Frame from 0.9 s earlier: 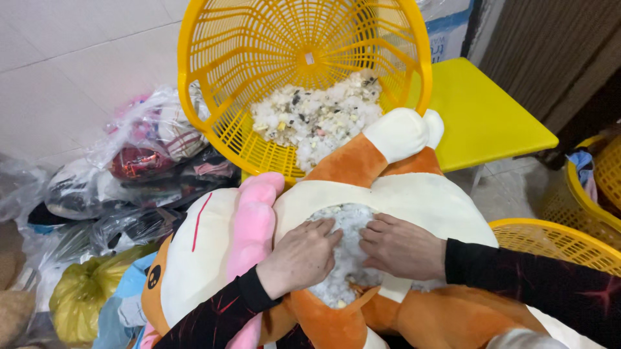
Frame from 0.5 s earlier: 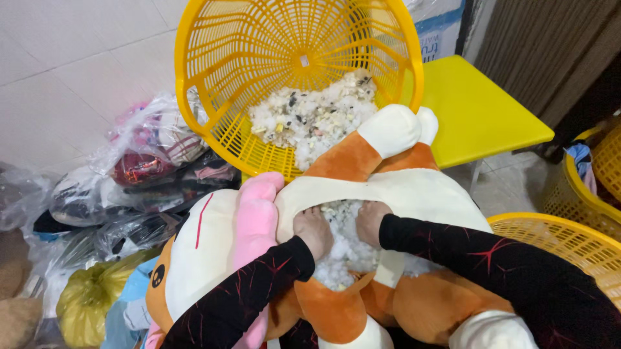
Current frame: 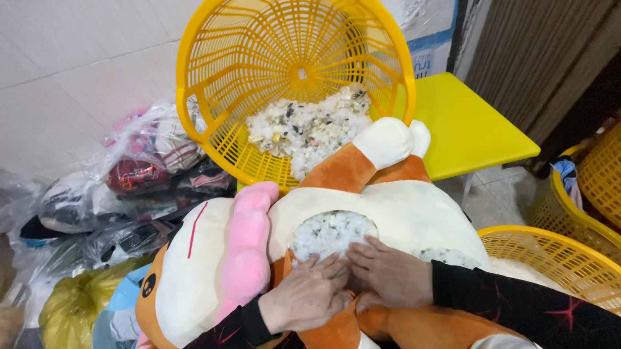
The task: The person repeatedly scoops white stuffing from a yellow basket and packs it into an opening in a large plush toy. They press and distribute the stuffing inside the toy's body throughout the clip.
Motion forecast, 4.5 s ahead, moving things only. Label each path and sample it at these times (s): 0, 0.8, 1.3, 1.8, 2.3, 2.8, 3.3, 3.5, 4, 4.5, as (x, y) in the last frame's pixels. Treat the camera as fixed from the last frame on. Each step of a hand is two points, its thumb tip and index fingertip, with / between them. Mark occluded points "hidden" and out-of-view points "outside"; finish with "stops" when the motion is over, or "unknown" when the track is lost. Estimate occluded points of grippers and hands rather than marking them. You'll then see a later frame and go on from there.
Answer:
large orange and white plush toy: (328, 257) (319, 260) (323, 236) (338, 226) (327, 249) (319, 256) stops
handful of white stuffing: hidden hidden hidden hidden (291, 123) (333, 183) (333, 233) (331, 230) (336, 238) hidden
left hand: (340, 297)/(342, 280) (306, 225)/(309, 232) (326, 126)/(326, 109) (320, 153)/(322, 150) (292, 133)/(288, 111) (323, 179)/(325, 169) (314, 262)/(318, 234) (334, 293)/(342, 266) (337, 264)/(324, 241) (319, 263)/(315, 259)
right hand: (359, 307)/(351, 261) (327, 216)/(338, 206) (325, 170)/(340, 170) (327, 171)/(341, 171) (328, 172)/(338, 168) (349, 193)/(347, 154) (359, 242)/(351, 201) (357, 278)/(341, 234) (344, 280)/(340, 230) (353, 265)/(354, 236)

